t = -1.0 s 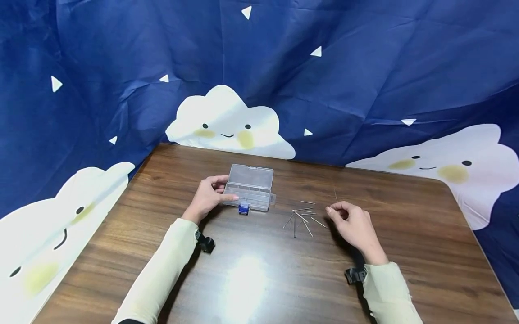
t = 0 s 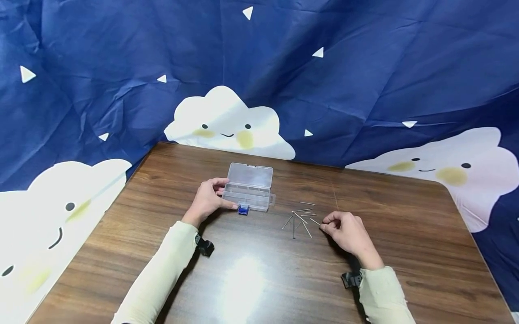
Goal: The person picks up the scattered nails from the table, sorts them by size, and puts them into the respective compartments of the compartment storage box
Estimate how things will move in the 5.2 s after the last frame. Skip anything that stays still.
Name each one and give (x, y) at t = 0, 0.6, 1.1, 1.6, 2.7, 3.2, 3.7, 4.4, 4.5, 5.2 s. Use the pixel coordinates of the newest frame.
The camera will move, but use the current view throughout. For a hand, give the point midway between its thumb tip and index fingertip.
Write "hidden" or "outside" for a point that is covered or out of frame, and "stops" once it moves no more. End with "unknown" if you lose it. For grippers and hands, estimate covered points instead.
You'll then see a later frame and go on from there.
metal nail: (317, 222) (316, 223) (316, 219) (311, 215) (292, 205) (275, 202) (260, 199) (257, 201) (257, 201) hidden
right hand: (328, 224) (328, 227) (329, 224) (325, 216) (305, 204) (288, 201) (271, 197) (268, 196) (268, 196) (274, 194)

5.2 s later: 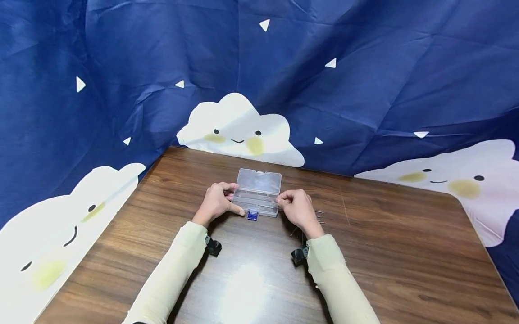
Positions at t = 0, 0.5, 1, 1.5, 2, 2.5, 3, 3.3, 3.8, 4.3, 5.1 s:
metal nail: (316, 211) (316, 211) (316, 211) (316, 211) (316, 211) (317, 209) (314, 204) (306, 204) (292, 203) (278, 203) (266, 207)
right hand: (282, 200) (295, 202) (314, 205) (327, 209) (328, 213) (331, 211) (329, 205) (320, 204) (305, 202) (290, 203) (277, 203)

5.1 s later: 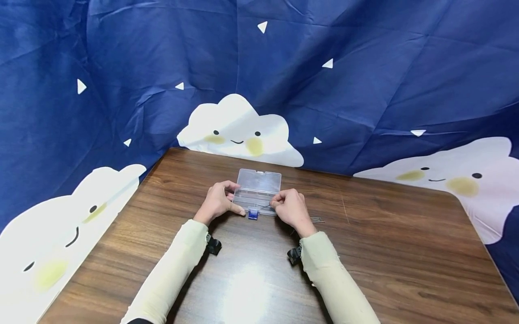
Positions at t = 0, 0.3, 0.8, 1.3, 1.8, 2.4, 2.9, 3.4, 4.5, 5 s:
metal nail: (310, 217) (310, 217) (310, 217) (310, 217) (310, 217) (310, 217) (310, 217) (308, 216) (300, 206) (292, 203)
right hand: (277, 203) (276, 204) (278, 203) (290, 204) (305, 207) (321, 212) (322, 217) (328, 217) (315, 205) (306, 201)

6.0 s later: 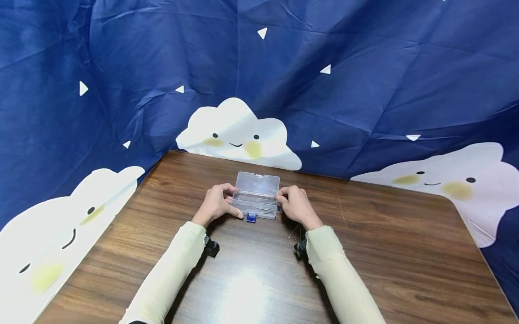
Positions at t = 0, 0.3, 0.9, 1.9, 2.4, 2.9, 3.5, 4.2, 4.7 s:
right hand: (283, 198) (278, 196) (272, 196) (277, 197) (288, 203) (298, 208) (305, 217) (305, 221) (310, 213)

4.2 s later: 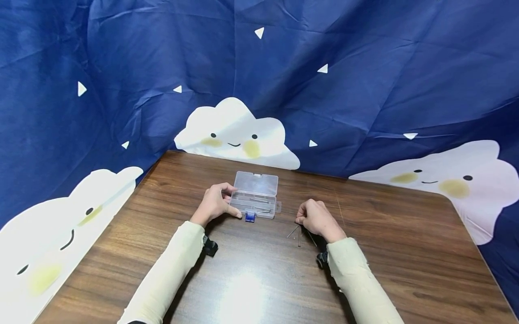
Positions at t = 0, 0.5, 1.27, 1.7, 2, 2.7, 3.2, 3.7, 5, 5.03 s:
metal nail: (302, 226) (300, 218) (293, 210) (284, 205) (276, 205) (265, 205) (261, 207) (261, 209) hidden hidden
right hand: (304, 220) (309, 212) (303, 204) (297, 205) (289, 205) (278, 204) (274, 207) (273, 206) (290, 214) (291, 215)

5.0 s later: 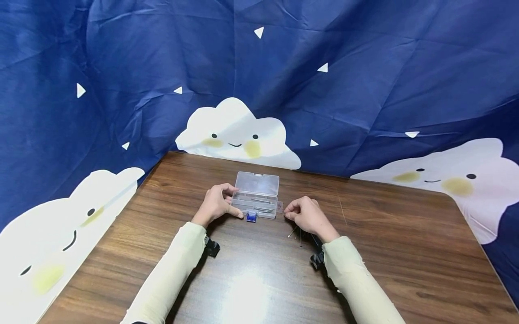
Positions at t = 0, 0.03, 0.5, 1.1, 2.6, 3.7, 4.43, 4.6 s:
metal nail: (293, 231) (293, 231) (293, 231) (292, 230) (287, 210) (263, 205) (261, 209) (260, 210)
right hand: (292, 214) (292, 214) (301, 220) (301, 225) (300, 208) (277, 204) (272, 206) (272, 205)

